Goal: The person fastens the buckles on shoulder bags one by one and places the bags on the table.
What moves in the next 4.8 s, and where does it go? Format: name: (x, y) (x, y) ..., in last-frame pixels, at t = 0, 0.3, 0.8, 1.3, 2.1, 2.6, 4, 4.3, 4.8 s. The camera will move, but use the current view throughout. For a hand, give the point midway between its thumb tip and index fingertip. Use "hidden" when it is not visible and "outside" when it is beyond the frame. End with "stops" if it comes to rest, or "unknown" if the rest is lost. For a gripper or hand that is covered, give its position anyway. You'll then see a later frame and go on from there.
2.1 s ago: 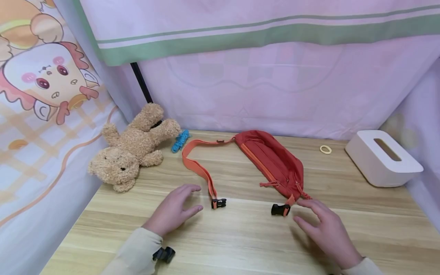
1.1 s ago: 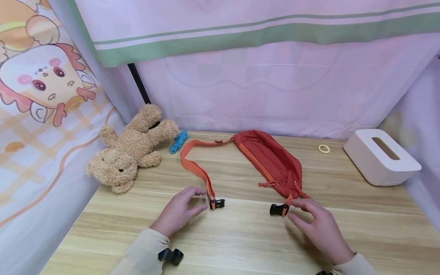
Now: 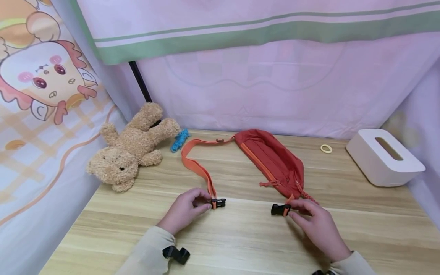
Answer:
left hand: (208, 202) (210, 203) (212, 202) (212, 202) (215, 202) (218, 203) (224, 203) (225, 203) (227, 204)
right hand: (284, 207) (283, 207) (284, 207) (284, 207) (280, 207) (277, 207) (267, 206) (265, 206) (264, 206)

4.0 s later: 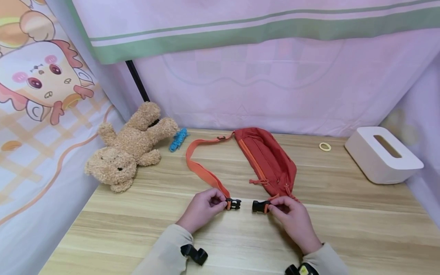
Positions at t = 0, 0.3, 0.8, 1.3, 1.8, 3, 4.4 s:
left hand: (223, 202) (224, 203) (226, 203) (228, 203) (230, 204) (233, 204) (233, 200)

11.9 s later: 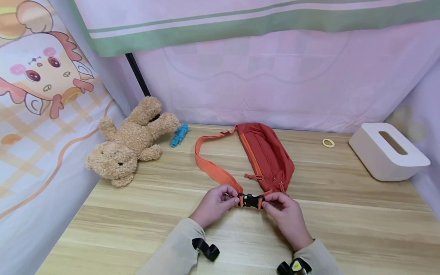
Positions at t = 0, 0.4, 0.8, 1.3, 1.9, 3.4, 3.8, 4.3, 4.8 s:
left hand: (235, 198) (236, 200) (236, 199) (235, 198) (235, 200) (236, 201) (233, 204) (225, 198) (225, 194)

